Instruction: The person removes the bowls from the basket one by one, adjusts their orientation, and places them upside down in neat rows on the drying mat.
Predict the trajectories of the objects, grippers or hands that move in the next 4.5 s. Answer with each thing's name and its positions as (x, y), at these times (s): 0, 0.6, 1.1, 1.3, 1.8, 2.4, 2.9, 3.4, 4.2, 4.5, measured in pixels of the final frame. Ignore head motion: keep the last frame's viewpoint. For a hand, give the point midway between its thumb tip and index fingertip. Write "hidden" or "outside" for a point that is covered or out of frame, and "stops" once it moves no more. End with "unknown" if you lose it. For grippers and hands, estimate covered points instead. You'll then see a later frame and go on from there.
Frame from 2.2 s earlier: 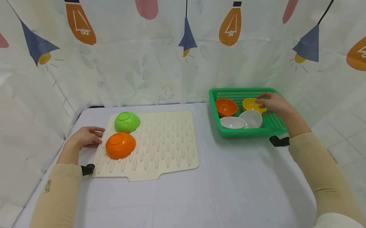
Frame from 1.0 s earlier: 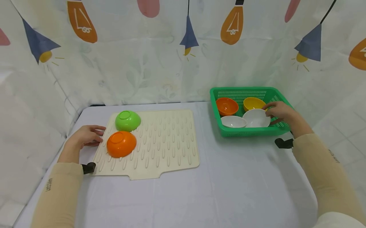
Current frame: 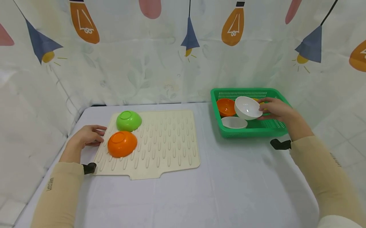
white bowl: (248, 108) (230, 106) (216, 107) (210, 107) (201, 109) (184, 115) (180, 119) (179, 123) (181, 128) (182, 130)
left hand: (95, 136) (95, 133) (108, 117) (120, 114) (144, 111) (160, 115) (162, 116) (161, 120) (168, 135) (169, 139)
right hand: (253, 105) (235, 102) (222, 103) (216, 104) (207, 105) (190, 110) (185, 114) (182, 113) (183, 115) (180, 120)

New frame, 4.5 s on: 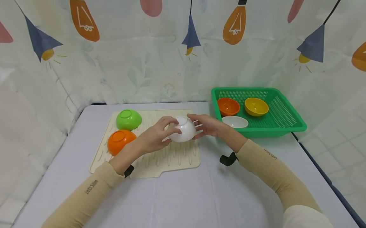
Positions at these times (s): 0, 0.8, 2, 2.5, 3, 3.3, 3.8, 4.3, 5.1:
white bowl: (182, 129) (182, 132) (177, 131) (171, 129) (163, 124) (160, 122) (157, 120) (155, 120) (154, 120)
left hand: (169, 138) (173, 140) (171, 132) (164, 128) (155, 124) (152, 121) (149, 118) (147, 119) (146, 119)
right hand: (180, 119) (180, 126) (178, 123) (168, 127) (159, 122) (155, 120) (152, 118) stops

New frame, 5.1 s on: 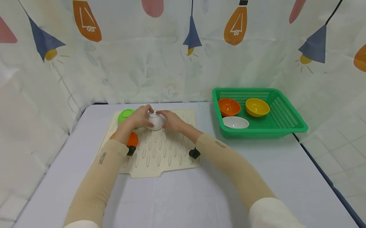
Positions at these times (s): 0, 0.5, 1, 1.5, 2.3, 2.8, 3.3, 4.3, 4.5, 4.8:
yellow bowl: (257, 108) (257, 108) (257, 108) (257, 108) (257, 108) (257, 108) (257, 108) (257, 106) (255, 102) (252, 96)
left hand: (147, 119) (146, 114) (133, 112) (108, 111) (99, 130) (98, 132) stops
right hand: (153, 119) (158, 124) (177, 123) (208, 108) (244, 96) (260, 89) (265, 100) (265, 105) (264, 101) (259, 93)

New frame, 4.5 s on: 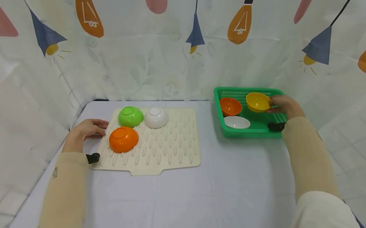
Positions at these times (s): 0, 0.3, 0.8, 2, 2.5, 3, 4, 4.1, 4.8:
yellow bowl: (258, 102) (255, 96) (242, 88) (187, 110) (185, 116) (183, 118) (183, 124) stops
left hand: (98, 129) (98, 130) (98, 130) (98, 130) (102, 118) (146, 118) (165, 118) (165, 118) (172, 130)
right hand: (266, 101) (261, 94) (246, 85) (191, 105) (188, 111) (187, 114) stops

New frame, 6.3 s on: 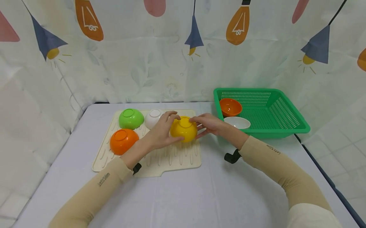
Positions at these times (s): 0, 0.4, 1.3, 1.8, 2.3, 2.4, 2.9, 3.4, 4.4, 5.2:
yellow bowl: (184, 129) (184, 129) (181, 120) stops
left hand: (177, 130) (179, 128) (174, 119) (175, 118) (175, 117) (175, 117) (170, 111) (150, 103) (98, 118) (99, 130)
right hand: (183, 122) (184, 121) (179, 118) (179, 116) (179, 117) (180, 117) (179, 118) (180, 118) (206, 104) (240, 102)

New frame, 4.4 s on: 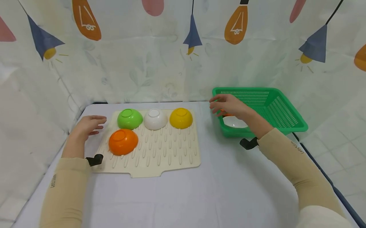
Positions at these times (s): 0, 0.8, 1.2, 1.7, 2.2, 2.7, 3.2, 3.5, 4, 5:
white bowl: (235, 123) (235, 123) (235, 123) (235, 123) (237, 121) (245, 117) (235, 106) (224, 103) (206, 108) (186, 123)
left hand: (96, 118) (98, 131) (98, 131) (97, 132) (97, 133) (97, 133) (97, 133) (97, 133) (97, 133) (103, 116)
right hand: (205, 104) (239, 101) (240, 114) (239, 119) (242, 119) (249, 113) (240, 101) (230, 99) (213, 105) (191, 118)

